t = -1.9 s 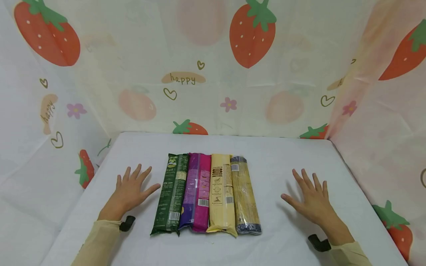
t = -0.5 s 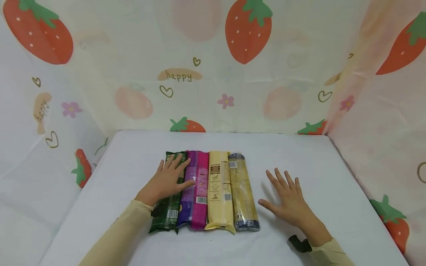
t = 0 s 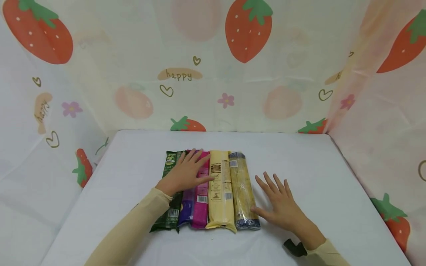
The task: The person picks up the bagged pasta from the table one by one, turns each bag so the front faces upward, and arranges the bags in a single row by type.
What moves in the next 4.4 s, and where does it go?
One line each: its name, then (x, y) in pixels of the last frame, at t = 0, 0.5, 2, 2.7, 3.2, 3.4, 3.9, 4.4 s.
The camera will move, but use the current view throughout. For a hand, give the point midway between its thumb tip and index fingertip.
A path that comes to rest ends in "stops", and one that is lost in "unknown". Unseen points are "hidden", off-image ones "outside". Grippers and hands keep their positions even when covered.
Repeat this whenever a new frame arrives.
clear spaghetti bag with navy label: (243, 191) (243, 191) (243, 192) (245, 191) (242, 184) (244, 182) (246, 176) (246, 176)
left hand: (210, 164) (222, 161) (235, 158) (231, 153) (229, 154) (228, 152) (228, 144) (226, 143)

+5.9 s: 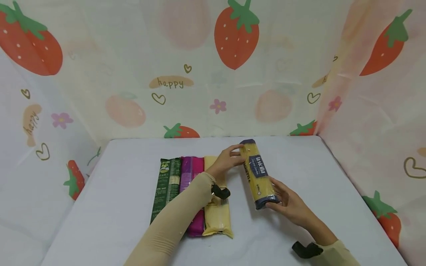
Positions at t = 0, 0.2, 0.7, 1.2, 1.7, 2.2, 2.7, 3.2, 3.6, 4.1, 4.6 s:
clear spaghetti bag with navy label: (258, 173) (260, 172) (266, 167) (265, 169) stops
left hand: (240, 150) (242, 151) (249, 151) (251, 155) (247, 156) (228, 153) (211, 156) (211, 159) (212, 161) stops
right hand: (259, 186) (262, 184) (267, 178) (267, 179) (268, 183) (260, 181) (240, 189) (226, 198) (216, 204) (213, 207) (214, 207)

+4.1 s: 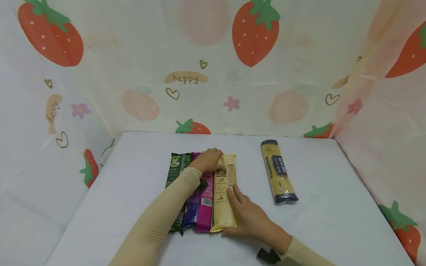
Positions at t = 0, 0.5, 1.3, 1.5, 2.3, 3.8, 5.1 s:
yellow pasta bag: (225, 193) (226, 193) (229, 194) (231, 193) (231, 190) (235, 185) (237, 180)
left hand: (222, 159) (223, 160) (223, 160) (224, 158) (219, 154) (221, 151) (217, 149)
right hand: (221, 205) (223, 205) (228, 205) (230, 204) (232, 200) (234, 194) (239, 188)

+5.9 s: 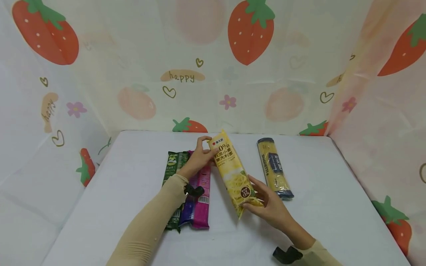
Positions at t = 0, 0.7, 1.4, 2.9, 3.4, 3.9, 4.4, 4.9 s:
yellow pasta bag: (234, 173) (237, 173) (242, 171) stops
left hand: (213, 143) (224, 148) (231, 149) (230, 158) (212, 154) (198, 153) stops
right hand: (240, 186) (241, 186) (243, 181) (244, 179) (232, 180) (215, 189) (203, 197) (195, 201)

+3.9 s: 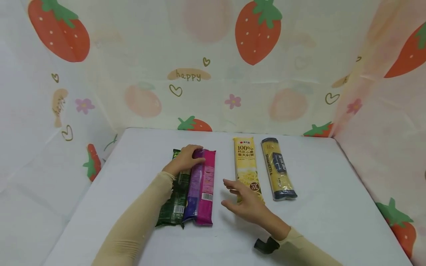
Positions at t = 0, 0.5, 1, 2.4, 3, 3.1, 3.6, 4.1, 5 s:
purple and pink pasta bag: (202, 185) (202, 185) (201, 186) (202, 185) (208, 185) (209, 186) (212, 184) (213, 177) (215, 174)
left hand: (202, 152) (200, 154) (201, 155) (202, 156) (204, 154) (204, 153) (201, 148) (203, 147) (200, 142)
right hand: (219, 187) (207, 194) (199, 199) (200, 199) (208, 200) (209, 200) (213, 199) (214, 191) (217, 185)

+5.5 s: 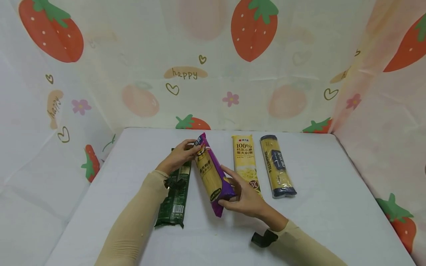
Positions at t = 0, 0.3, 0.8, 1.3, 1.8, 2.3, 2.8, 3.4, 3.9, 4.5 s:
left hand: (197, 142) (196, 142) (193, 140) (197, 139) (203, 140) (204, 141) (207, 140) (209, 141) stops

